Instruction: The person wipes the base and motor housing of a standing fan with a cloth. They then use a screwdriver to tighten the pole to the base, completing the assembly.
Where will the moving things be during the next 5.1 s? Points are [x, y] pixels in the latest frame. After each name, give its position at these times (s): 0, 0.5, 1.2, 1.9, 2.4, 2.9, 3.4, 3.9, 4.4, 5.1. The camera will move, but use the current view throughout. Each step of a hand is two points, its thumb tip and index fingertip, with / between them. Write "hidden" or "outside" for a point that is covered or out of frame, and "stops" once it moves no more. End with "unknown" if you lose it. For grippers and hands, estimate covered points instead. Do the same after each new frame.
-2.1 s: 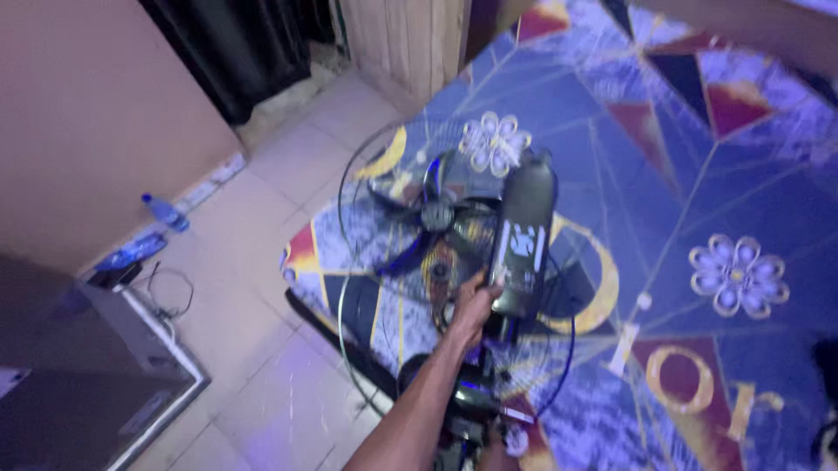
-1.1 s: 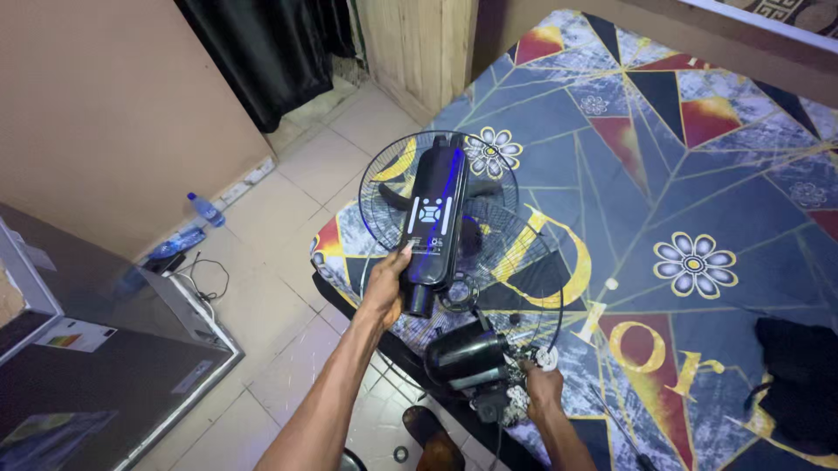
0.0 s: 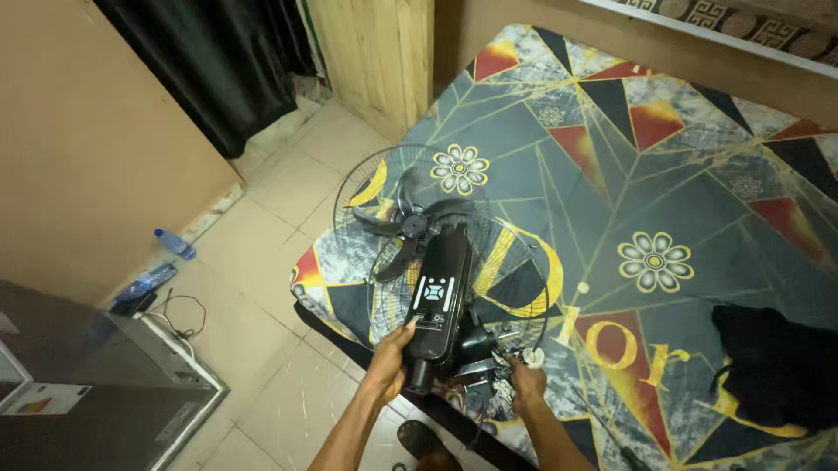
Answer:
black fan control housing: [439, 301] [443, 301] [449, 302] [435, 308] [391, 316] [333, 351] outside outside outside outside
black and white patterned cloth: [513, 379] [555, 375] [526, 347] [496, 304] [486, 279] [422, 302] outside outside outside outside
left hand: [412, 327]/[424, 319] [423, 334]/[432, 326] [426, 322]/[438, 319] [400, 329]/[412, 326] [357, 349]/[373, 342] [334, 434]/[340, 387] outside outside outside outside
right hand: [508, 353]/[514, 365] [556, 376]/[577, 371] [521, 342]/[530, 331] [494, 266]/[505, 253] [489, 247]/[497, 234] [434, 277]/[444, 267] outside outside outside outside

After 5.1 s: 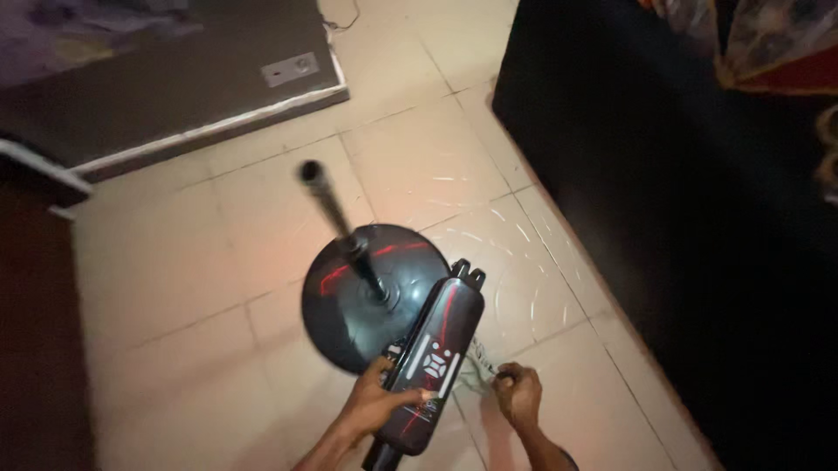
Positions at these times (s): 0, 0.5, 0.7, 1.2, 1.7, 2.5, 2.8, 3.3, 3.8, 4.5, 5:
black fan control housing: [433, 364] outside outside outside outside outside outside hidden hidden outside [700, 26]
black and white patterned cloth: [477, 369] outside outside outside outside outside outside hidden hidden outside [783, 104]
small black ring nut: [557, 240] [557, 240] [557, 240] [557, 240] [557, 240] outside [575, 425] outside outside outside outside
left hand: [425, 394]/[403, 371] outside outside outside outside outside outside unknown
right hand: [499, 367]/[500, 367] outside outside outside outside outside outside unknown

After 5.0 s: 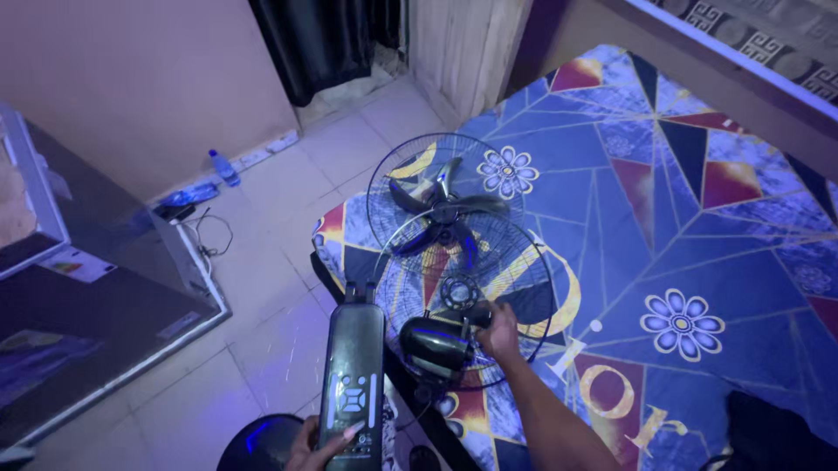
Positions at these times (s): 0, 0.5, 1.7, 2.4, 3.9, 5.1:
black fan control housing: [354, 389] [350, 398] outside outside outside outside
black and white patterned cloth: [390, 429] [391, 444] outside outside outside hidden
left hand: [345, 434]/[335, 423] [339, 442]/[336, 418] outside outside outside outside
right hand: [483, 330]/[481, 306] [499, 342]/[512, 327] outside outside outside unknown

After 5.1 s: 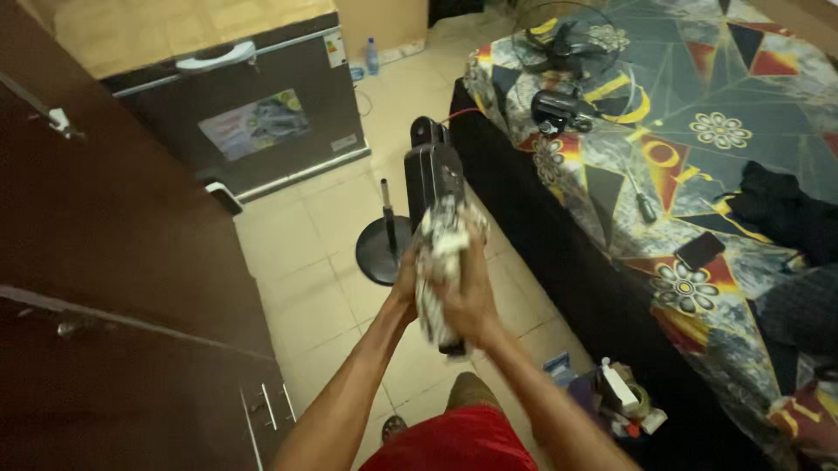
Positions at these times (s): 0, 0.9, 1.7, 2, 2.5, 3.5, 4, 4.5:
black fan control housing: [435, 222] [392, 166] [350, 122] [351, 70] [336, 48] [354, 66] [335, 2] [350, 57]
black and white patterned cloth: [445, 262] [426, 111] [375, 58] [388, 9] [397, 29] [372, 25] [347, 22] outside
left hand: [423, 219]/[458, 222] [412, 199]/[381, 165] [356, 140]/[348, 120] [348, 88]/[355, 65] [311, 53]/[350, 52] [343, 49]/[352, 78] outside/[331, 20] [358, 35]/[356, 66]
right hand: [429, 270]/[461, 217] [415, 102]/[439, 70] [366, 64]/[391, 36] [380, 15]/[410, 0] [391, 17]/[411, 23] [376, 14]/[390, 22] [345, 5]/[367, 29] outside

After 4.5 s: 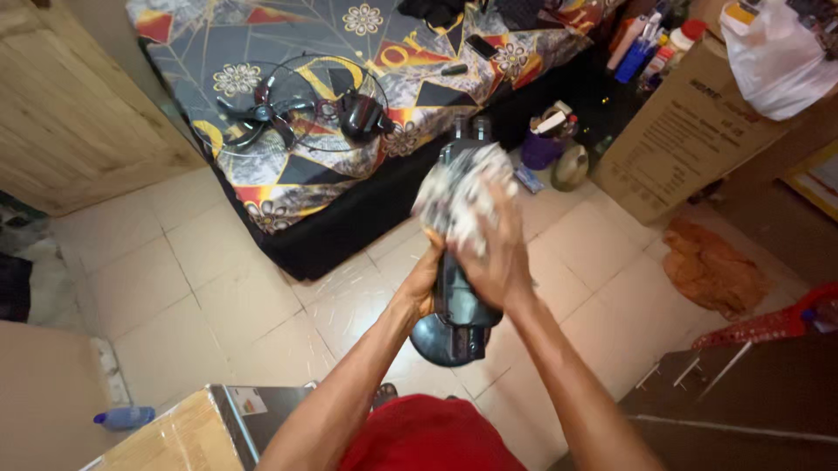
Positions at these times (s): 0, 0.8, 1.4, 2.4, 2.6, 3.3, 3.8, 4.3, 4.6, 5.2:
black fan control housing: [465, 249] [442, 152] [417, 112] [420, 137] [418, 142] [459, 164] [509, 194] [552, 220] [616, 207] [641, 130]
black and white patterned cloth: [465, 194] [496, 202] [476, 193] [426, 198] [405, 227] [446, 185] [489, 192] [558, 193] [713, 180] [698, 105]
left hand: [434, 238]/[471, 243] [444, 163]/[454, 159] [430, 111]/[432, 109] [411, 123]/[433, 133] [415, 128]/[436, 139] [439, 156]/[476, 181] [473, 192]/[511, 221] [523, 211]/[549, 231] [574, 190]/[622, 210] [613, 134]/[642, 143]
right hand: [456, 245]/[465, 201] [483, 202]/[503, 194] [465, 183]/[500, 187] [396, 188]/[415, 199] [414, 211]/[434, 224] [427, 205]/[486, 187] [473, 218]/[500, 184] [551, 227]/[574, 191] [725, 172]/[721, 163] [691, 143]/[705, 101]

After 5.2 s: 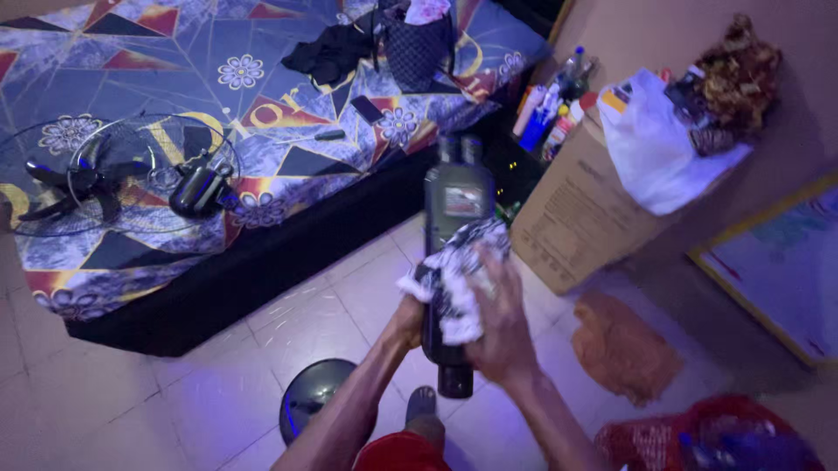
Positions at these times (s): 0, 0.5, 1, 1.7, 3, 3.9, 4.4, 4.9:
black fan control housing: [456, 262] [452, 197] [466, 214] [467, 213] [484, 270] [455, 232] [497, 236] [510, 245]
black and white patterned cloth: [461, 275] [510, 174] [456, 151] [388, 140] [483, 179] [447, 193] [495, 205] [517, 226]
left hand: [418, 268]/[461, 273] [457, 214]/[451, 198] [442, 228]/[463, 203] [494, 219]/[454, 215] [509, 292]/[478, 260] [474, 251]/[431, 224] [517, 266]/[473, 227] [529, 277]/[496, 240]
right hand: [455, 320]/[463, 273] [515, 166]/[503, 148] [481, 179]/[455, 150] [400, 150]/[384, 140] [476, 185]/[455, 167] [476, 206]/[466, 200] [525, 194]/[521, 201] [526, 215]/[529, 226]

